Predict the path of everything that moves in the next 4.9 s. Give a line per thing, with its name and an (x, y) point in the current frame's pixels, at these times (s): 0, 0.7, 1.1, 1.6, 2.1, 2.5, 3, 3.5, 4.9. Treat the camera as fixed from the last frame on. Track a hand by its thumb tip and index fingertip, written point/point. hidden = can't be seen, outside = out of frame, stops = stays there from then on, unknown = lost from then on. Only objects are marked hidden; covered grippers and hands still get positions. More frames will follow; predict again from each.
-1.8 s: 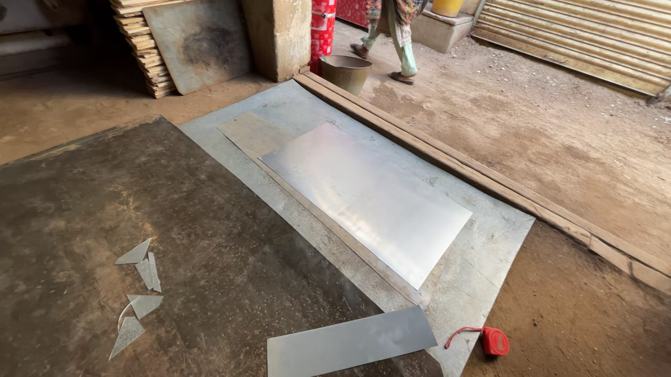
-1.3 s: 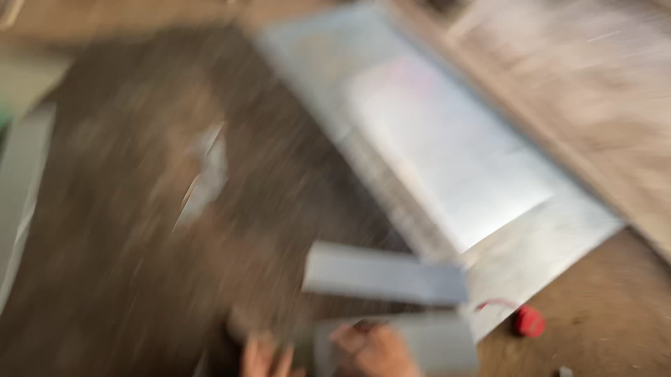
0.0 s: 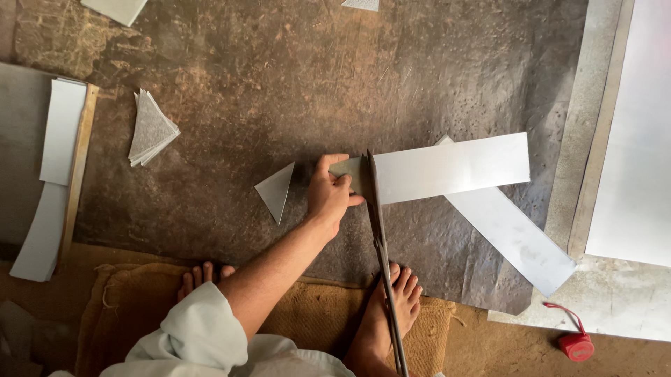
large metal shears: (380, 241) (380, 242) (350, 187) (350, 187) (350, 187) (350, 187) (350, 187) (350, 187) (385, 239)
yellowish triangular metal template: (351, 173) (352, 174) (262, 186) (241, 195) (363, 199) (352, 223) (355, 237) (352, 240) (356, 156)
silver sheet metal strip: (449, 168) (439, 171) (440, 172) (442, 174) (395, 192) (371, 216) (410, 288) (412, 285) (427, 194)
left hand: (348, 176)/(346, 159) (348, 177)/(347, 160) (260, 190)/(260, 187) (227, 203)/(230, 205) (369, 211)/(358, 179) (349, 223)/(352, 202) (344, 251)/(342, 226) (341, 253)/(338, 236) (348, 168)/(349, 136)
right hand: (390, 281)/(395, 274) (392, 282)/(398, 273) (408, 283)/(418, 270) (409, 192)/(426, 150) (337, 204)/(352, 169) (332, 220)/(345, 190) (359, 280)/(366, 259) (357, 279)/(360, 266) (394, 279)/(397, 273)

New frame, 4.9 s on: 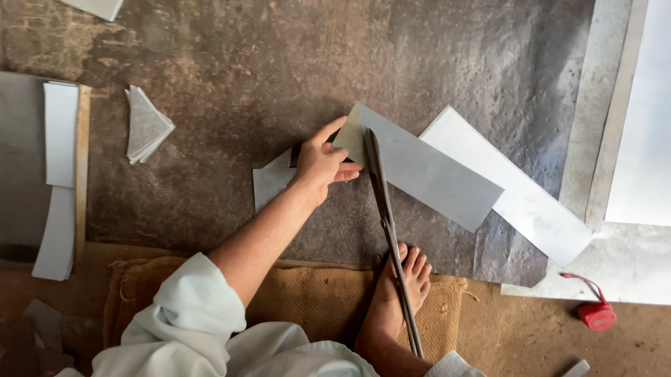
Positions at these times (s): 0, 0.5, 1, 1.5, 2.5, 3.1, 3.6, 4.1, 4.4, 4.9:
yellowish triangular metal template: (352, 136) (357, 139) (356, 141) (359, 167) (363, 187) (370, 208) (381, 224) (375, 204) (334, 107) (355, 138)
silver sheet metal strip: (428, 171) (430, 175) (426, 175) (425, 201) (427, 207) (421, 258) (424, 280) (433, 239) (407, 101) (432, 129)
left hand: (344, 150)/(343, 116) (350, 157)/(350, 124) (353, 161)/(354, 127) (347, 180)/(350, 148) (353, 186)/(343, 150) (360, 191)/(356, 174) (372, 220)/(364, 191) (366, 201)/(352, 171) (322, 107)/(321, 84) (344, 140)/(344, 122)
right hand: (400, 260)/(403, 253) (399, 261)/(405, 250) (400, 261)/(406, 250) (394, 263)/(401, 253) (425, 203)/(447, 206) (398, 237)/(426, 232) (394, 236)/(397, 210) (418, 252)/(426, 229) (397, 259)/(402, 256) (401, 263)/(408, 252)

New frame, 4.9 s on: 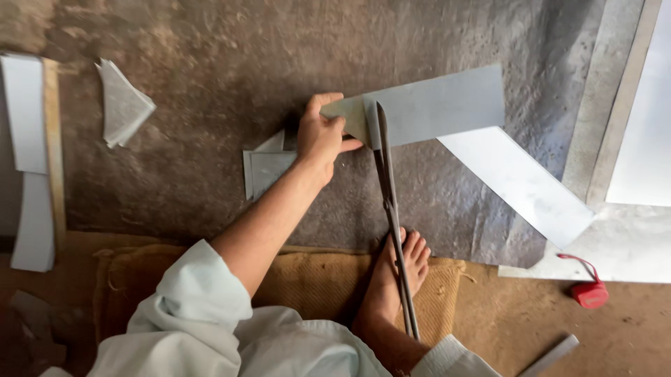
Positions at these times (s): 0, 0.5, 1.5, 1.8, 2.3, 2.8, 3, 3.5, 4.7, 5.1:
yellowish triangular metal template: (351, 116) (360, 131) (257, 164) (260, 140) (423, 136) (407, 185) (399, 198) (373, 209) (340, 56) (359, 95)
silver sheet metal strip: (432, 107) (448, 126) (428, 126) (428, 128) (471, 120) (441, 235) (432, 247) (407, 247) (403, 70) (417, 120)
left hand: (340, 119)/(340, 99) (355, 134)/(356, 114) (241, 179)/(229, 185) (256, 163)/(231, 156) (396, 157)/(398, 99) (395, 203)/(395, 169) (391, 214)/(388, 184) (361, 223)/(358, 201) (340, 78)/(328, 40) (352, 110)/(350, 77)
right hand: (398, 245)/(404, 234) (397, 248)/(403, 237) (451, 161)/(521, 148) (441, 147)/(499, 124) (511, 132)/(530, 113) (432, 193)/(443, 201) (420, 205)/(439, 227) (400, 228)/(425, 218) (397, 244)/(402, 235) (401, 256)/(402, 236)

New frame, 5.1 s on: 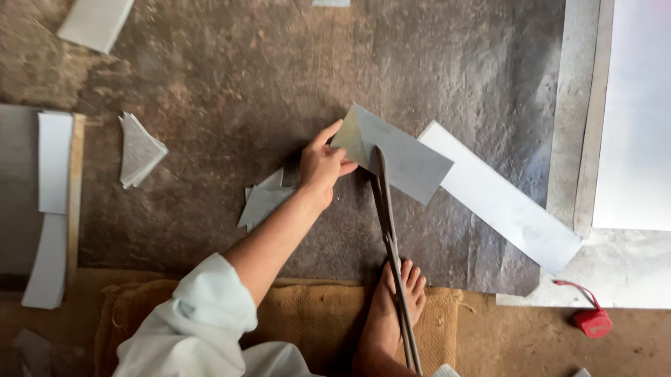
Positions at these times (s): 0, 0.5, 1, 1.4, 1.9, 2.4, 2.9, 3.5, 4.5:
large metal shears: (389, 239) (389, 236) (387, 235) (390, 232) (376, 229) (376, 229) (376, 229) (376, 229) (392, 239)
yellowish triangular metal template: (350, 136) (362, 155) (362, 155) (368, 182) (261, 192) (318, 204) (387, 217) (384, 232) (363, 162)
silver sheet metal strip: (404, 157) (415, 179) (412, 181) (418, 206) (407, 204) (399, 199) (408, 258) (404, 273) (414, 163)
left hand: (344, 150)/(342, 122) (357, 168)/(357, 141) (357, 173)/(357, 144) (361, 194)/(359, 166) (245, 198)/(240, 188) (306, 205)/(292, 167) (380, 209)/(371, 182) (376, 226)/(367, 207) (352, 162)/(353, 146)
right hand: (397, 287)/(397, 266) (394, 280)/(397, 265) (394, 281)/(399, 263) (395, 277)/(400, 263) (409, 273)/(425, 252) (402, 201)/(418, 177) (405, 236)/(409, 208) (404, 251)/(410, 225) (395, 285)/(399, 267)

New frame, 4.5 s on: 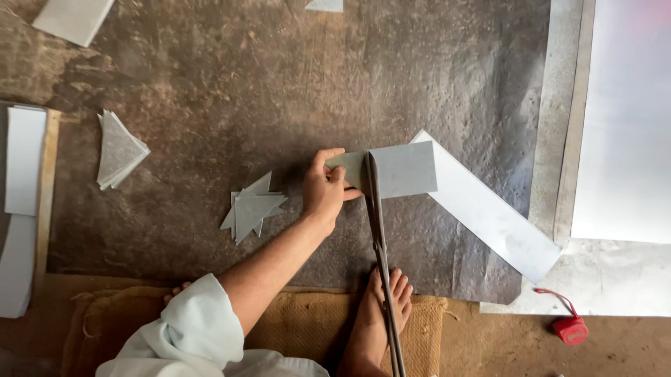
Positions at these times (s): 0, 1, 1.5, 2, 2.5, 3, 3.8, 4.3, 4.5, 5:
large metal shears: (379, 246) (372, 245) (348, 189) (348, 189) (348, 189) (348, 189) (370, 244) (384, 249) stops
yellowish triangular metal template: (351, 169) (344, 177) (239, 206) (320, 205) (342, 233) (346, 242) (328, 168) (336, 128) (356, 162) (360, 163)
silver sheet metal strip: (402, 171) (395, 182) (383, 180) (373, 204) (360, 234) (375, 248) (361, 172) (367, 133) (389, 170) (392, 173)
left hand: (341, 168)/(342, 152) (330, 179)/(329, 164) (223, 209)/(212, 208) (271, 224)/(261, 191) (220, 277)/(205, 253) (335, 255)/(329, 238) (322, 185)/(318, 154) (331, 143)/(330, 110) (351, 174)/(352, 144) (353, 178)/(355, 148)
right hand: (380, 292)/(384, 273) (375, 290)/(381, 274) (386, 212)/(388, 158) (347, 198)/(370, 179) unknown

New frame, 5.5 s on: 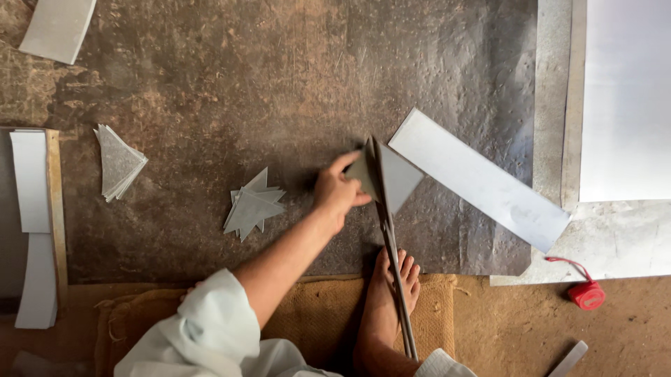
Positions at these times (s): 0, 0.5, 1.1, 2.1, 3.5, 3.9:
large metal shears: (387, 226) (379, 233) (430, 289) (430, 289) (372, 226) (375, 244)
yellowish triangular metal template: (361, 171) (354, 183) (243, 195) (381, 220) (331, 145) (312, 116)
silver sheet metal strip: (397, 176) (390, 186) (382, 177) (390, 237) (355, 156) (337, 124)
left hand: (355, 180)/(355, 150) (342, 196)/(340, 167) (227, 193)/(221, 182) (380, 207)/(361, 171) (319, 145)/(304, 130) (302, 117)/(287, 107)
right hand: (390, 274)/(394, 250) (385, 268)/(388, 257) (377, 211)/(401, 180) (399, 237)/(405, 204) (386, 271)/(396, 254) (388, 268)/(395, 251)

